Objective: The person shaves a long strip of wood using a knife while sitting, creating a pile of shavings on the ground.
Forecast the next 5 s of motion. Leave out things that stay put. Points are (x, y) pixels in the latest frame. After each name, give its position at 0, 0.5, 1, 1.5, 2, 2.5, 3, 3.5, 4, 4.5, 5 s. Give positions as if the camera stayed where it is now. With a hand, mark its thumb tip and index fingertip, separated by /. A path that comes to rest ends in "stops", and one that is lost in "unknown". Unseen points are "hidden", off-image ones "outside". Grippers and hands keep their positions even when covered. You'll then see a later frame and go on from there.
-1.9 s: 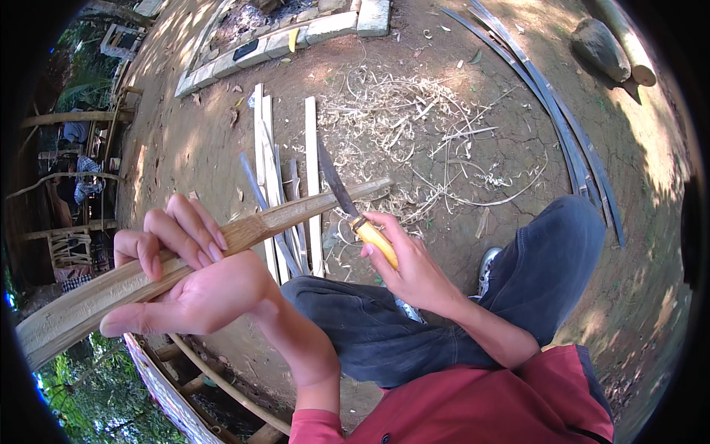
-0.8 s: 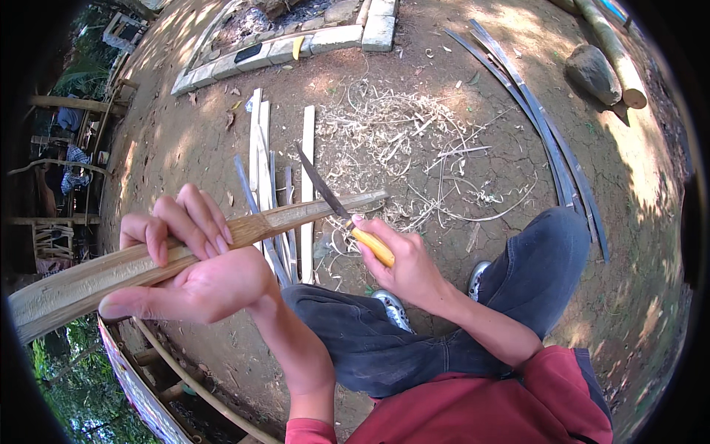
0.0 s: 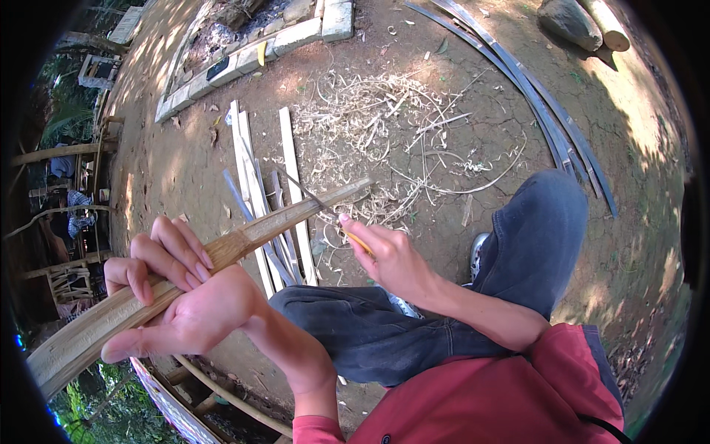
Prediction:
long bamboo strip: (227, 249) (225, 250) (216, 255) (207, 259) (200, 261) (204, 261) stops
yellow-handled knife: (331, 212) (319, 222) (335, 214) (338, 212) (339, 213) (344, 211) (344, 210) (344, 212) (343, 212) (341, 211) (334, 221)
left hand: (104, 366)/(147, 279) (102, 360)/(144, 279) (103, 357)/(145, 282) (106, 365)/(143, 271) (112, 365)/(146, 281) (116, 366)/(150, 284) (116, 370)/(153, 290) (118, 370)/(148, 289) (121, 374)/(146, 288) (120, 374)/(142, 287) (106, 360)/(139, 278)
right hand: (351, 254)/(337, 225) (349, 250)/(335, 223) (355, 240)/(360, 219) (359, 237)/(356, 215) (350, 236)/(353, 242) (349, 239)/(360, 248) (348, 237)/(357, 234) (348, 239)/(356, 246) (351, 237)/(361, 239) (356, 232)/(365, 230) (349, 239)/(364, 233)

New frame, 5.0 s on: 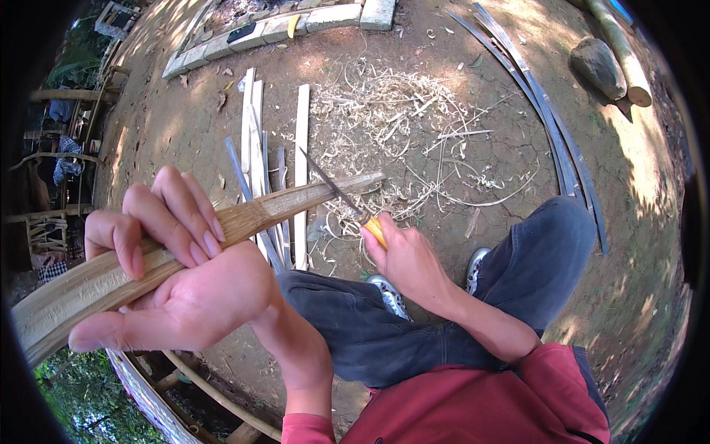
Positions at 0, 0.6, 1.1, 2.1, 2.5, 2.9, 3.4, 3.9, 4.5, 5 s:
long bamboo strip: (242, 221) (284, 215) (272, 225) (268, 221) (268, 217) (262, 219) (248, 229) (243, 234) (243, 226) (258, 222)
yellow-handled knife: (355, 209) (353, 206) (359, 202) (364, 198) (362, 195) (368, 195) (369, 198) (367, 199) stops
left hand: (77, 357)/(136, 236) (80, 383)/(157, 253) (82, 380)/(156, 259) (84, 374)/(154, 254) (86, 384)/(154, 260) (81, 373)/(149, 250) (92, 365)/(158, 260) (97, 371)/(162, 262) (81, 353)/(150, 250) (87, 362)/(155, 262)
right hand: (369, 231)/(384, 227) (380, 235)/(392, 234) (377, 227)/(386, 232) (378, 223)/(384, 214) (371, 220)/(380, 220) (374, 219)/(385, 207) (376, 214)/(375, 217) (371, 227)/(377, 225) (371, 219)/(382, 225) (371, 223)/(379, 235)

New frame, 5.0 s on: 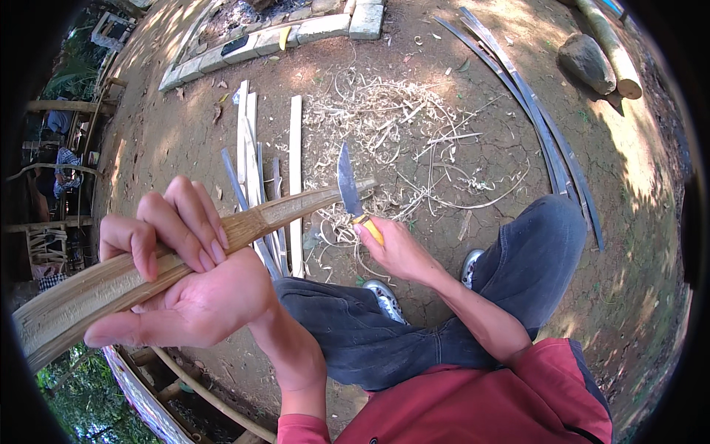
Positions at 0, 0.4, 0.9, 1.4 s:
long bamboo strip: (243, 228) (248, 222) (271, 235) (257, 227)
yellow-handled knife: (355, 210) (350, 202) (346, 212) (342, 200)
left hand: (92, 350)/(155, 263) (86, 348)/(156, 257) (99, 386)/(166, 266) (87, 360)/(152, 247)
right hand: (360, 229)/(369, 240) (359, 224)/(373, 224) (360, 232)/(378, 232) (357, 224)/(375, 226)

